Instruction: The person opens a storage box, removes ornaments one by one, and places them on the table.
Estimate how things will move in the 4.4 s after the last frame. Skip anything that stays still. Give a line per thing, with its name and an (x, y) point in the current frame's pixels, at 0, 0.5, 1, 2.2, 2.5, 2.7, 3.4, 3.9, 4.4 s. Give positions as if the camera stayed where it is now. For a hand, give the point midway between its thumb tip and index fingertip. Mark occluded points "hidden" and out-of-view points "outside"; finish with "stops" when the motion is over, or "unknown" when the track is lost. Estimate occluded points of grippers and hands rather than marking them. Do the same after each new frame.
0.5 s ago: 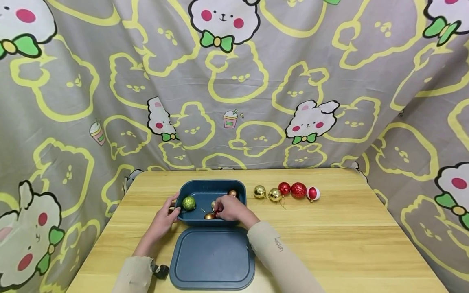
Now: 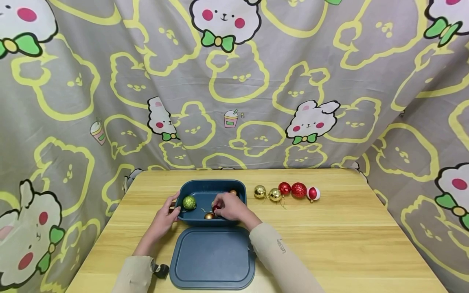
small dark red ornament: (218, 208) (216, 204) (231, 195) (270, 193) (265, 202) (264, 204) (263, 208) (259, 208) (256, 210)
right hand: (213, 211) (214, 206) (229, 196) (269, 195) (265, 203) (264, 204) (263, 209) (263, 208) (258, 198)

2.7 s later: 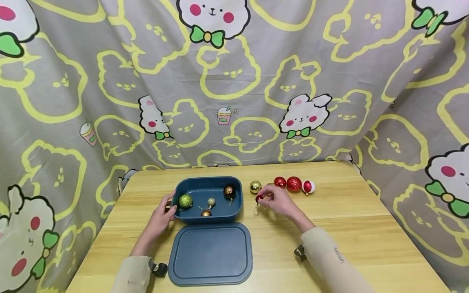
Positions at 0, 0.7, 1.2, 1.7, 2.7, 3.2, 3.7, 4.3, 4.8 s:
small dark red ornament: (259, 199) (259, 203) (255, 204) stops
right hand: (259, 200) (259, 204) (258, 203) (253, 194) (210, 198) (207, 201) stops

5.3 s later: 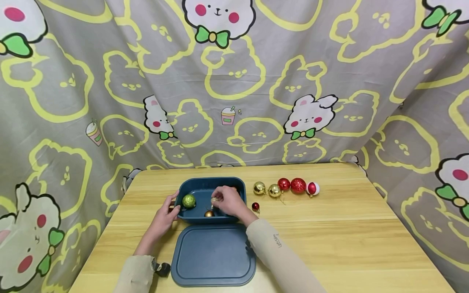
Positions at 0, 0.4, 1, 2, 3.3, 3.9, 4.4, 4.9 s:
small gold glitter ornament: (214, 200) (217, 198) (230, 195) (266, 193) (264, 206) stops
right hand: (211, 202) (213, 200) (228, 196) (266, 194) (264, 208) (264, 208) (265, 206) (261, 198)

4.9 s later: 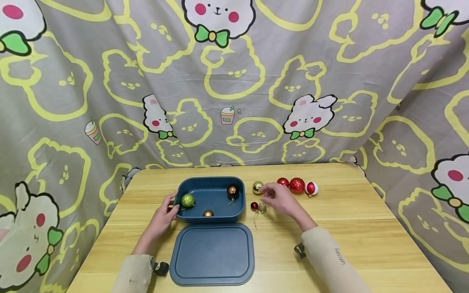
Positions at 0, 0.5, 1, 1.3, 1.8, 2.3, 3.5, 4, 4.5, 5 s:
matte orange-gold ornament: (208, 214) (208, 214) (208, 214) (208, 214) (208, 214) (209, 212) (209, 210) (207, 206) (211, 200) (223, 193)
right hand: (260, 197) (234, 199) (211, 206) (206, 209) (203, 214) (204, 217) (204, 211) (204, 207) (208, 202) (222, 193)

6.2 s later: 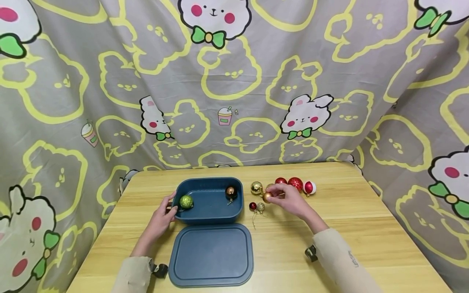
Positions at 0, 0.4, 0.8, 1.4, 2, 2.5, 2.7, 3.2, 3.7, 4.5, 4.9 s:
matte orange-gold ornament: (267, 197) (271, 201) (272, 203) stops
right hand: (267, 197) (271, 201) (271, 204) (271, 205) (271, 204) (273, 201) (274, 197) (261, 191) (243, 186) (230, 191) (228, 191)

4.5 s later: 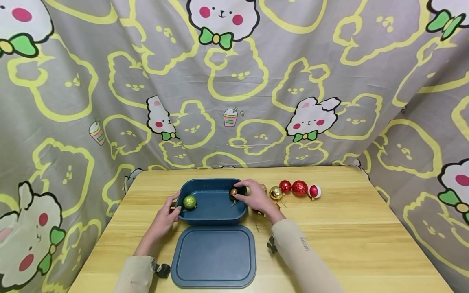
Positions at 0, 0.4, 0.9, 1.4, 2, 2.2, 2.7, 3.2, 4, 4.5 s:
shiny bronze ornament: (234, 193) (234, 193) (235, 195) (234, 196) (235, 192) (236, 191) (235, 188) (240, 189) (258, 190) (274, 191)
right hand: (234, 192) (232, 193) (231, 196) (230, 197) (231, 193) (232, 192) (231, 189) (237, 189) (256, 191) (272, 192)

